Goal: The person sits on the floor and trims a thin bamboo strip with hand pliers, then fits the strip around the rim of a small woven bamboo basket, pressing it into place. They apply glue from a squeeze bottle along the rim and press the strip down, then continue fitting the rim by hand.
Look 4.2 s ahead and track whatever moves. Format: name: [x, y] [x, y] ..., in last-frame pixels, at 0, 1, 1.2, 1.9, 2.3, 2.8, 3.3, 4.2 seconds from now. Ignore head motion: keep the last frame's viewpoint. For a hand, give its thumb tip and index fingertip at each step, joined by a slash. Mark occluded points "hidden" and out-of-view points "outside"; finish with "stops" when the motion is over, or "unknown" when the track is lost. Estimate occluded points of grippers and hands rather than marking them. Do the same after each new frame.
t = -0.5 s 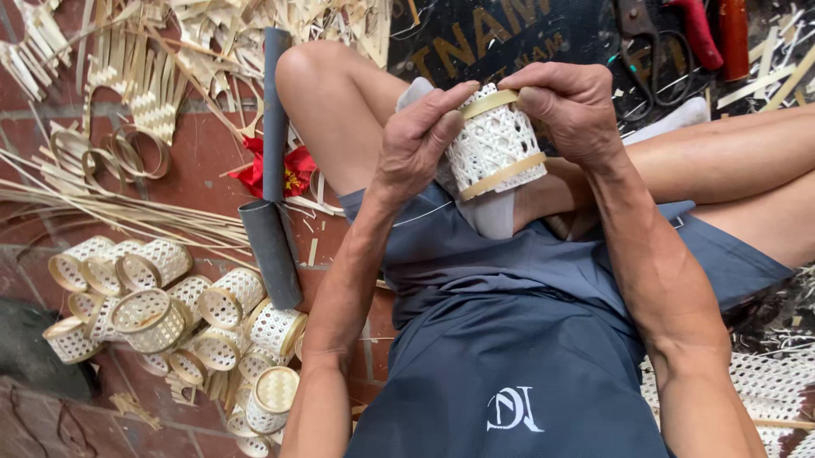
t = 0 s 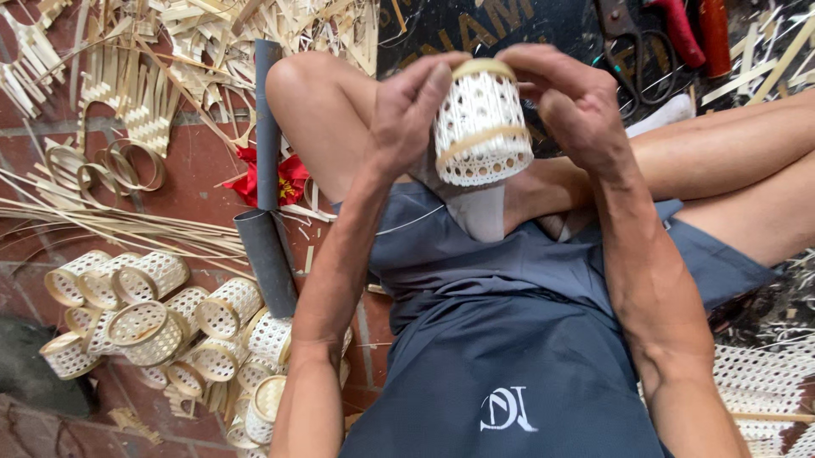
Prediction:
small woven bamboo basket: [481, 123] [522, 53] [519, 51] [519, 45] [522, 39] [526, 47] [528, 51] [520, 57]
left hand: [449, 72]/[469, 60] [506, 14]/[508, 15] [499, 12]/[500, 7] [512, 5]/[505, 14] outside/[511, 3] [513, 6]/[506, 20] [512, 9]/[505, 24] [491, 33]/[480, 49]
right hand: [529, 100]/[513, 65] [551, 24]/[552, 12] [552, 22]/[555, 9] [550, 10]/outside [541, 0]/[542, 2] [535, 11]/[535, 3] [542, 17]/[556, 12] [572, 23]/[562, 28]

